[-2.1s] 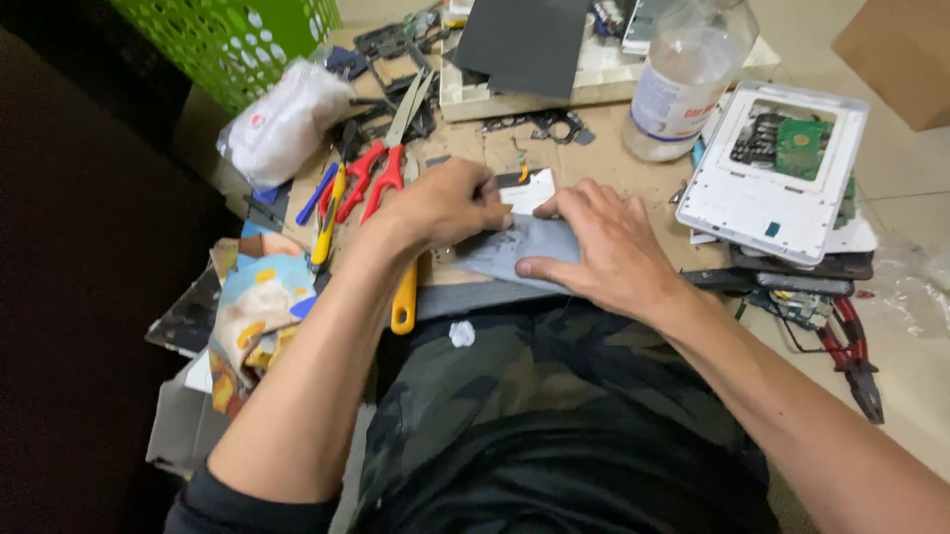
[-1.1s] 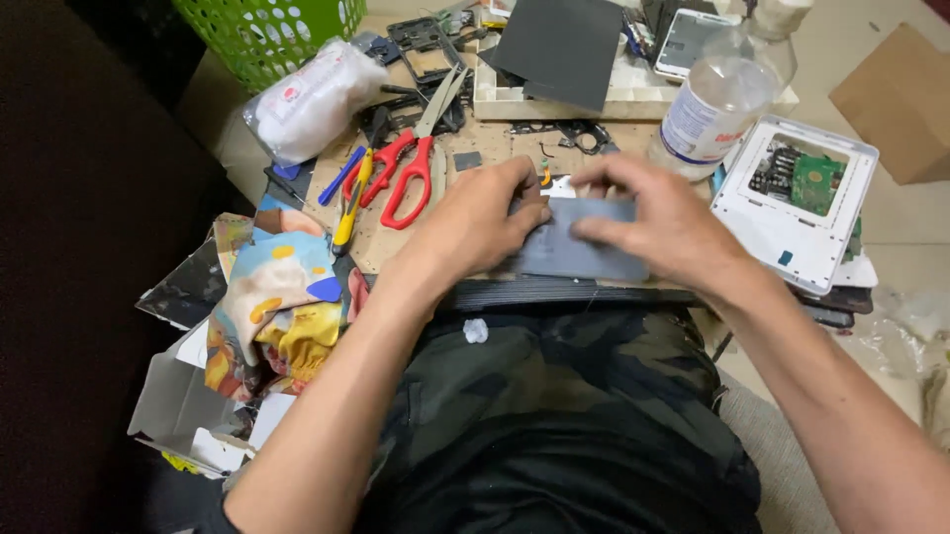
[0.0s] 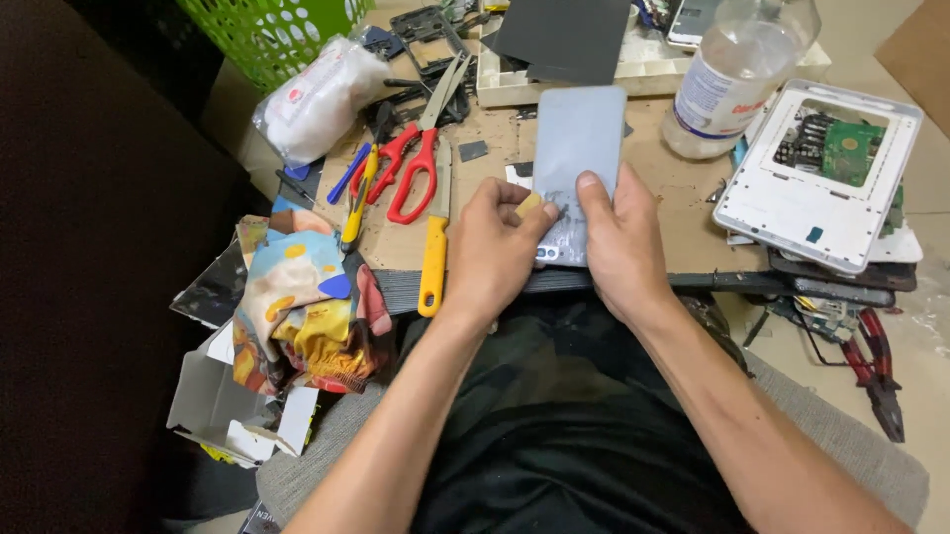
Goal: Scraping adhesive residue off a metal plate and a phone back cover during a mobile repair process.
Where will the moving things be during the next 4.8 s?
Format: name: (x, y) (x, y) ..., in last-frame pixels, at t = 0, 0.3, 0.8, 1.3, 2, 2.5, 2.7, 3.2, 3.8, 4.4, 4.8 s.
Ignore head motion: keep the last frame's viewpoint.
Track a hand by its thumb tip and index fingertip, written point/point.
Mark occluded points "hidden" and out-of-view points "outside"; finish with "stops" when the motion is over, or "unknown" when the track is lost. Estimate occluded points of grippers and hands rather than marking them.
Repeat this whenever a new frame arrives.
small piece of sandpaper: (530, 208) (528, 210) (531, 199) (530, 209) (547, 207) (530, 212) (548, 200) (537, 193) (543, 200) stops
left hand: (548, 212)/(527, 205) (547, 217)/(528, 206) (546, 202)/(528, 207) (541, 214)/(529, 208) (548, 210)/(536, 209) (551, 215)/(533, 211) (546, 202)/(534, 214) (527, 186)/(519, 206) (541, 209)/(529, 215) (517, 206)/(532, 190) (525, 197)/(530, 198)

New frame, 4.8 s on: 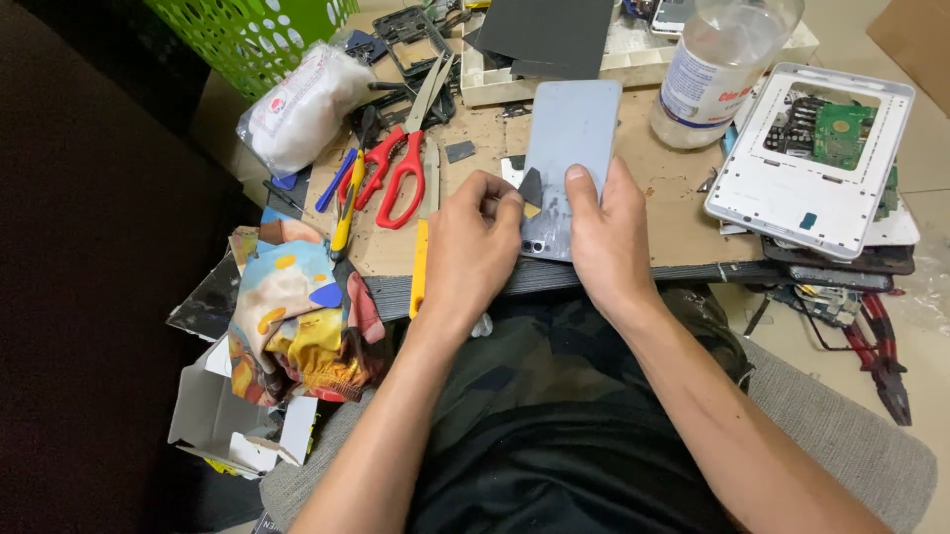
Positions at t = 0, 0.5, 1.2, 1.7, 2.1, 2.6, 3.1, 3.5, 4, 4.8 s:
light blue phone back cover: (568, 171) (567, 172) (560, 178) (557, 181) (558, 181) (557, 177) (548, 183) (547, 183) (566, 176) (607, 169)
small piece of sandpaper: (530, 191) (532, 205) (537, 202) (530, 211) (531, 216) (540, 214) (538, 221) (529, 243) (532, 212) hidden
left hand: (509, 196)/(515, 197) (534, 217)/(516, 206) (537, 199)/(528, 209) (532, 222)/(526, 220) (533, 221)/(523, 219) (537, 206)/(521, 215) (532, 209)/(515, 219) (528, 232)/(514, 223) (538, 215)/(508, 197) (553, 200)/(557, 192)
right hand: (572, 177)/(565, 173) (575, 175)/(562, 172) (564, 181)/(557, 178) (568, 183)/(560, 177) (565, 183)/(561, 179) (564, 182)/(558, 176) (558, 188)/(554, 191) (555, 186)/(547, 195) (565, 185)/(568, 167) (657, 140)/(558, 145)

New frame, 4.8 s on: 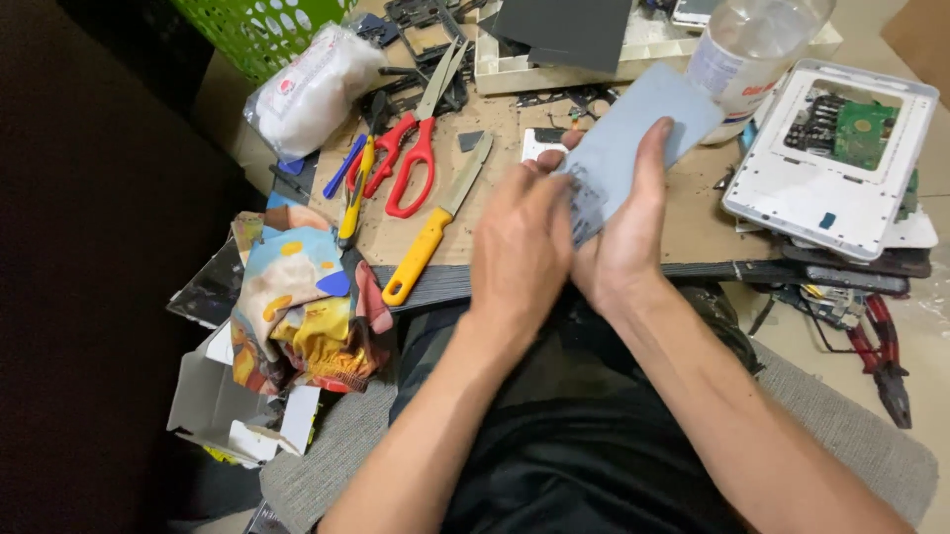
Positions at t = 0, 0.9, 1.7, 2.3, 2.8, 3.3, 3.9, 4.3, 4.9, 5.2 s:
light blue phone back cover: (625, 157) (625, 161) (631, 158) (625, 158) (617, 164) (595, 173) (610, 168) (602, 160) (581, 160) (578, 160)
small piece of sandpaper: hidden hidden hidden hidden hidden (498, 217) (558, 234) hidden hidden hidden
left hand: (567, 188)/(572, 180) (551, 200)/(551, 198) (569, 213)/(569, 210) (586, 234)/(588, 233) (553, 202)/(555, 197) (488, 190)/(495, 187) (548, 242)/(553, 225) (515, 198)/(522, 185) (538, 219)/(540, 217) (532, 221)/(533, 217)
right hand: (681, 128)/(574, 131) (676, 127)/(574, 140) (692, 122)/(585, 136) (678, 125)/(578, 141) (671, 125)/(569, 134) (646, 125)/(563, 125) (663, 133)/(583, 117) (575, 144)/(572, 131) (550, 150)/(569, 183) (557, 152)/(569, 183)

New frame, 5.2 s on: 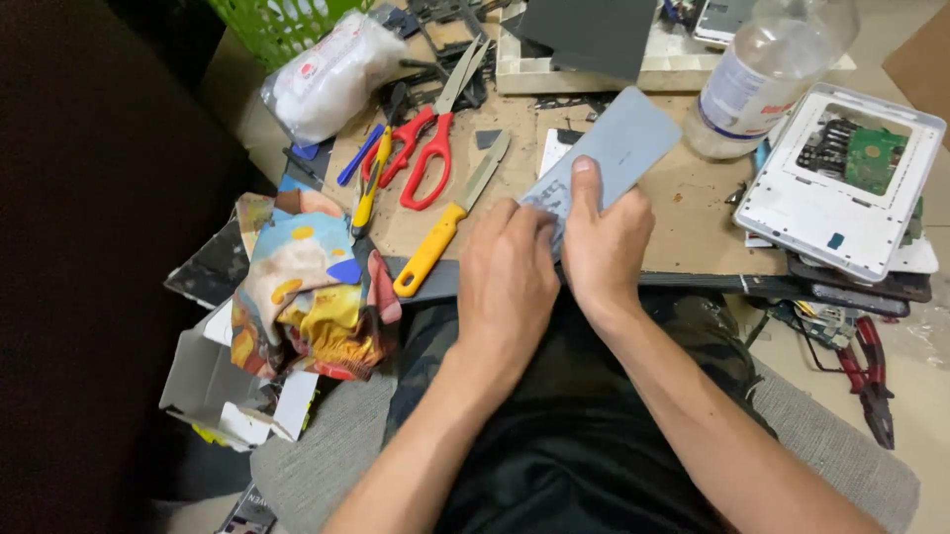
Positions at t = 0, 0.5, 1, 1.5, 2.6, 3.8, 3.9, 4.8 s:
left hand: (549, 228)/(549, 225) (530, 206)/(534, 211) (528, 204)/(530, 206) (548, 234)/(546, 210) (528, 218)/(537, 208) (527, 209)/(530, 202) (538, 226)/(543, 219) (531, 205)/(530, 198)

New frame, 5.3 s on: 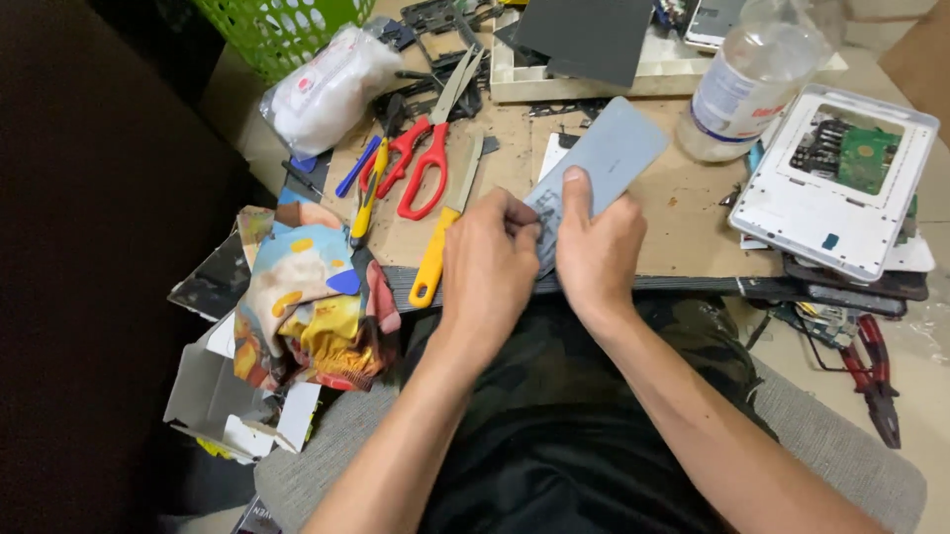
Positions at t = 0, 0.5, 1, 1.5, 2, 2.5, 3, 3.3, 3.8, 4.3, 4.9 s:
light blue phone back cover: (588, 181) (577, 190) (567, 191) (559, 196) (573, 187) (561, 195) (559, 195) (563, 194) (567, 194) (595, 166) (593, 168)
small piece of sandpaper: hidden hidden hidden hidden hidden hidden hidden hidden hidden (535, 198) (560, 217)
yellow-handled knife: (447, 221) (441, 231) (422, 255) (417, 259) (427, 247) stops
left hand: (534, 233)/(532, 225) (531, 202)/(530, 194) (510, 229)/(509, 222) (517, 212)/(520, 207) (513, 229)/(512, 221) (516, 214)/(519, 207) (505, 233)/(508, 227) (504, 231)/(507, 225) (526, 197)/(529, 188) (534, 203)/(536, 193) (561, 226)/(554, 219)
right hand: (569, 172)/(574, 206) (560, 179)/(565, 210) (549, 178)/(558, 216) (535, 186)/(551, 224) (551, 175)/(563, 212) (541, 183)/(551, 227) (538, 179)/(548, 228) (548, 176)/(551, 224) (538, 184)/(545, 222) (593, 164)/(595, 157) (611, 162)/(597, 162)

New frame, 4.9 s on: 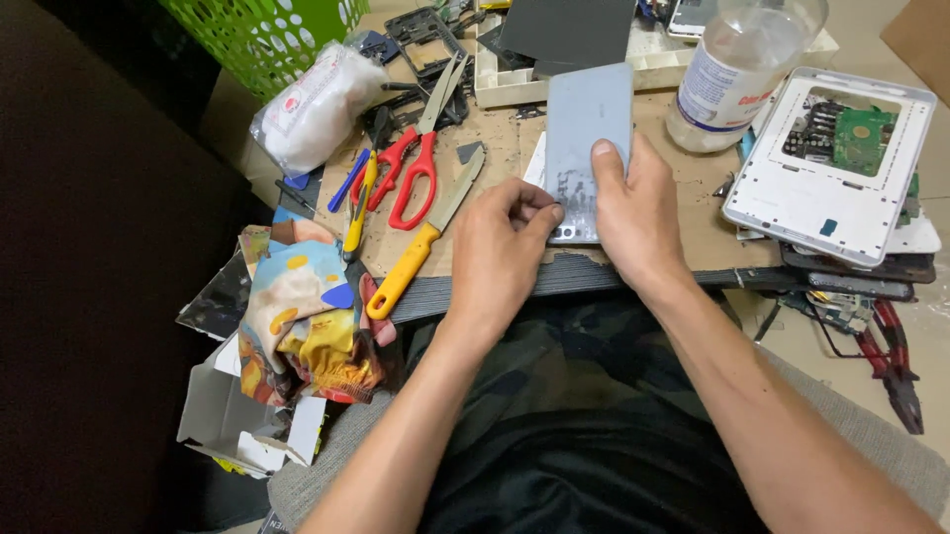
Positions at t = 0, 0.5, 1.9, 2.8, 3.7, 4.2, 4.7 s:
light blue phone back cover: (588, 154) (579, 159) (551, 169) stops
left hand: (556, 216)/(549, 209) (548, 220)/(542, 214) (535, 220)/(533, 218) (521, 212)/(530, 223) (523, 212)/(533, 217) (533, 202)/(539, 205) (532, 207)/(536, 209)
right hand: (605, 148)/(592, 148) (594, 155)/(595, 164) (558, 159)/(600, 190) (563, 158)/(590, 182) stops

